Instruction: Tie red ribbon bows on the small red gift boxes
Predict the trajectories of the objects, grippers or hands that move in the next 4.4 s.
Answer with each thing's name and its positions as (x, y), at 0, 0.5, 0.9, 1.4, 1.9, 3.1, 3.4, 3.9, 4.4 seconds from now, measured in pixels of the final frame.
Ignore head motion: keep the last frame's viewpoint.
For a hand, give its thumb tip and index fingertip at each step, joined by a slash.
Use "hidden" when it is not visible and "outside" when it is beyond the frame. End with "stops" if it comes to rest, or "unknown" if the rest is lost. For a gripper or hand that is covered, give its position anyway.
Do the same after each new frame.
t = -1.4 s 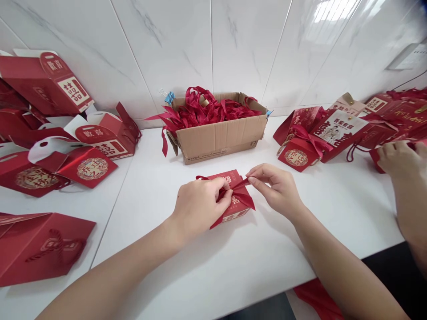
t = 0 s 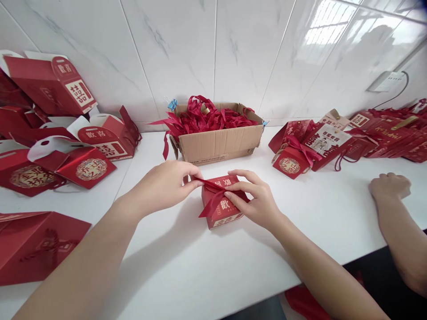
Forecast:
red satin ribbon bow: (217, 190) (217, 191) (224, 192) (236, 193) (234, 191) (223, 187) (220, 187) (216, 188) (223, 191)
left hand: (203, 182)/(202, 189) (201, 180)/(199, 187) (204, 188)/(213, 173) (227, 191)/(232, 193) (225, 188)/(227, 191) (215, 174)/(203, 179) (214, 177)/(205, 182) (207, 179)/(203, 184) (188, 158)/(179, 155)
right hand: (229, 193)/(225, 191) (230, 193)/(228, 198) (251, 182)/(259, 191) (244, 203)/(263, 218) (243, 202)/(261, 219) (237, 185)/(236, 184) (224, 192)/(225, 189) (226, 192)/(227, 193) (254, 206)/(243, 163)

